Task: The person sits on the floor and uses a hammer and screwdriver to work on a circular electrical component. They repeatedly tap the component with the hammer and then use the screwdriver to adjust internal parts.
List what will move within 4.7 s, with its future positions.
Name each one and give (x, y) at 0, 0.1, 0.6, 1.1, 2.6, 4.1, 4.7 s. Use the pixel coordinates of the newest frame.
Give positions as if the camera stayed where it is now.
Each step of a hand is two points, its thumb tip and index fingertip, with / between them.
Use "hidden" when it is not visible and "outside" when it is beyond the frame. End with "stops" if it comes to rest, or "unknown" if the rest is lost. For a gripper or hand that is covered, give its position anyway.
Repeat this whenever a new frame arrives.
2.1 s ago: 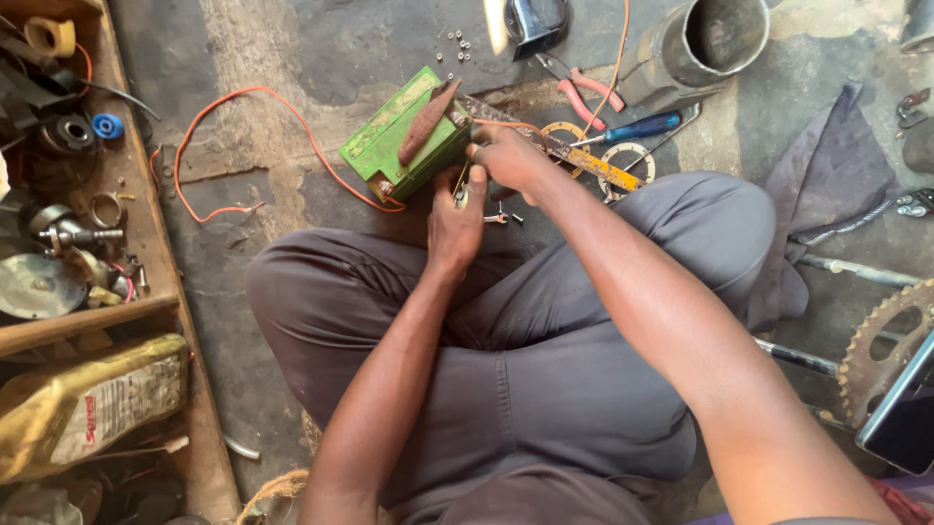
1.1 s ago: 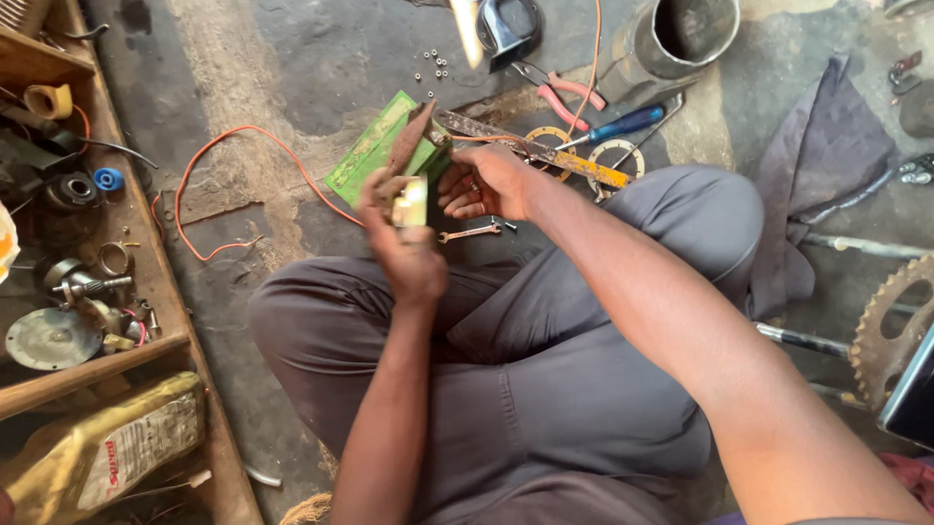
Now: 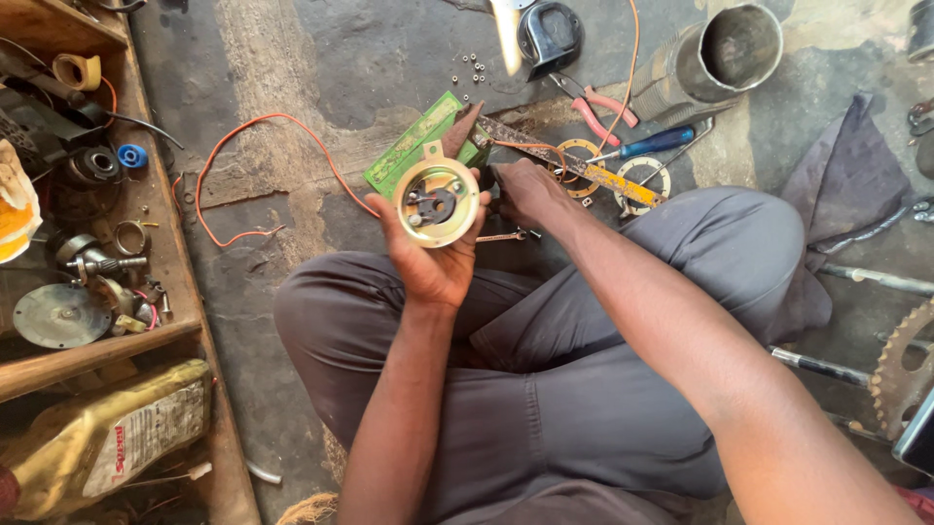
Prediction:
round brass horn housing with mounting tab: (436, 203) (429, 206) (413, 203) (410, 201) (418, 200) (419, 199) (428, 199)
blue-handled screwdriver: (639, 147) (639, 147) (639, 147) (639, 147) (639, 147) hidden (606, 163)
rusty yellow hacksaw blade: (568, 162) (568, 162) (568, 162) (568, 162) (571, 157) (566, 120) (511, 130)
left hand: (367, 199)/(435, 161) (363, 201)/(430, 162) (347, 195)/(399, 150) (346, 194)/(395, 153) (355, 194)/(397, 150) (358, 192)/(401, 154) (364, 189)/(411, 148)
right hand: (494, 204)/(490, 187) (494, 208)/(493, 190) (594, 101)/(599, 97) (617, 142)/(619, 148) (609, 138)/(615, 147) (607, 128)/(596, 99) (584, 113)/(580, 13)

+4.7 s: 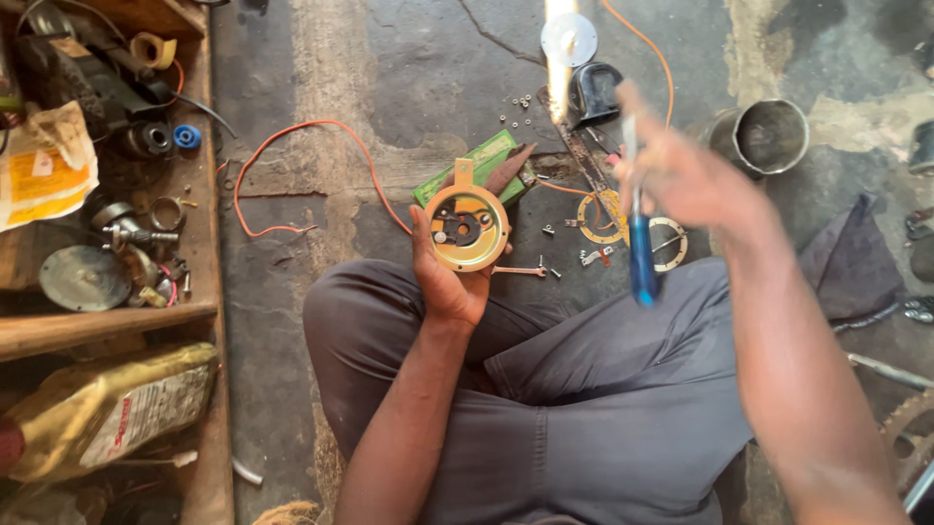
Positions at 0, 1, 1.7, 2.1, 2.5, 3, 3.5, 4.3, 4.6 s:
round brass horn housing with mounting tab: (466, 227) (423, 222) (416, 223) (425, 223) (470, 229) (495, 236) (502, 239) stops
blue-handled screwdriver: (638, 219) (592, 342) (526, 330) (689, 168) (711, 203) (614, 277) (588, 286) (578, 288) (596, 254)
left hand: (410, 209)/(456, 178) (378, 219)/(402, 169) (372, 219)/(397, 175) (383, 221)/(407, 178) (432, 218)/(461, 184) (443, 216)/(492, 192) (459, 221)/(499, 199) (457, 219)/(500, 202) (462, 220)/(503, 206)
right hand: (619, 172)/(626, 86) (560, 328)/(523, 335) (530, 304)/(530, 302) (610, 164)/(593, 213) (613, 190)/(597, 194) (531, 255)/(529, 242) (520, 259)/(524, 247) (515, 257)/(523, 244) (522, 255)/(526, 241)

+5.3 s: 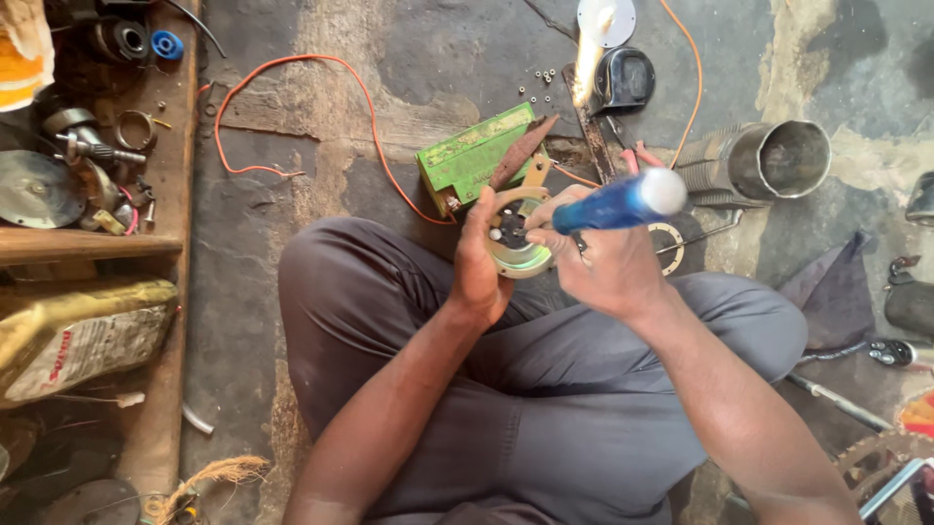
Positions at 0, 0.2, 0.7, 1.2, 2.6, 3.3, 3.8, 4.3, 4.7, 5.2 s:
blue-handled screwdriver: (576, 216) (573, 245) (585, 214) (574, 246) (569, 245) (543, 274) (595, 284) (566, 313) (616, 236) (536, 271)
left hand: (480, 190)/(534, 190) (473, 190)/(521, 188) (471, 191)/(518, 189) (464, 188)/(512, 188) (478, 192)/(534, 193) (488, 188)/(541, 193) (466, 194)/(517, 183) (470, 193)/(519, 178) (478, 199)/(527, 198) (514, 210)/(548, 214)
right hand: (531, 231)/(536, 228) (539, 235)/(530, 231) (531, 224)/(532, 224) (535, 233)/(526, 231) (529, 245)/(531, 238) (535, 264)/(526, 240) (529, 250)/(535, 246) (524, 260)/(530, 254) (535, 235)/(536, 231) (527, 279)/(523, 259)

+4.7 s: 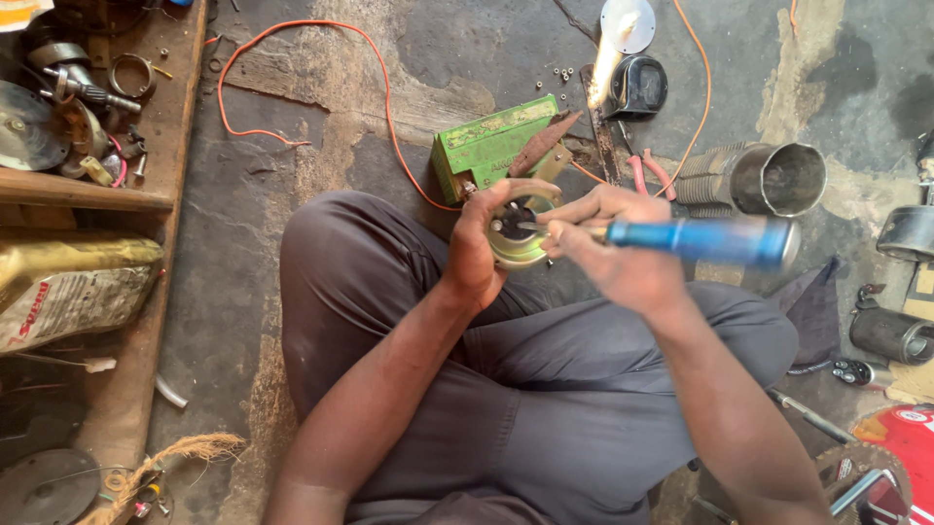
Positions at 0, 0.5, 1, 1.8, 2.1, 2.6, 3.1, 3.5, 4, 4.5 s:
round brass horn housing with mounting tab: (521, 223) (535, 234) (504, 208) (512, 213) (513, 205) (456, 184) (448, 178) stops
blue-handled screwdriver: (635, 233) (553, 262) (587, 276) (641, 273) (684, 214) (710, 139) (561, 244) (531, 235) (511, 241) (531, 248)
left hand: (497, 185)/(545, 189) (528, 200)/(560, 207) (466, 167)/(514, 167) (470, 163)/(526, 161) (467, 163)/(519, 164) (400, 151)/(451, 144) (386, 150)/(434, 127) (394, 140)/(458, 117) stops
right hand: (554, 226)/(555, 222) (543, 269)/(542, 248) (520, 234)/(533, 227) (560, 232)/(575, 228) (600, 202)/(602, 202) (649, 157)/(653, 153) (587, 255)/(587, 243) (561, 248)/(561, 249) (539, 243)/(544, 247) (555, 240)/(561, 223)

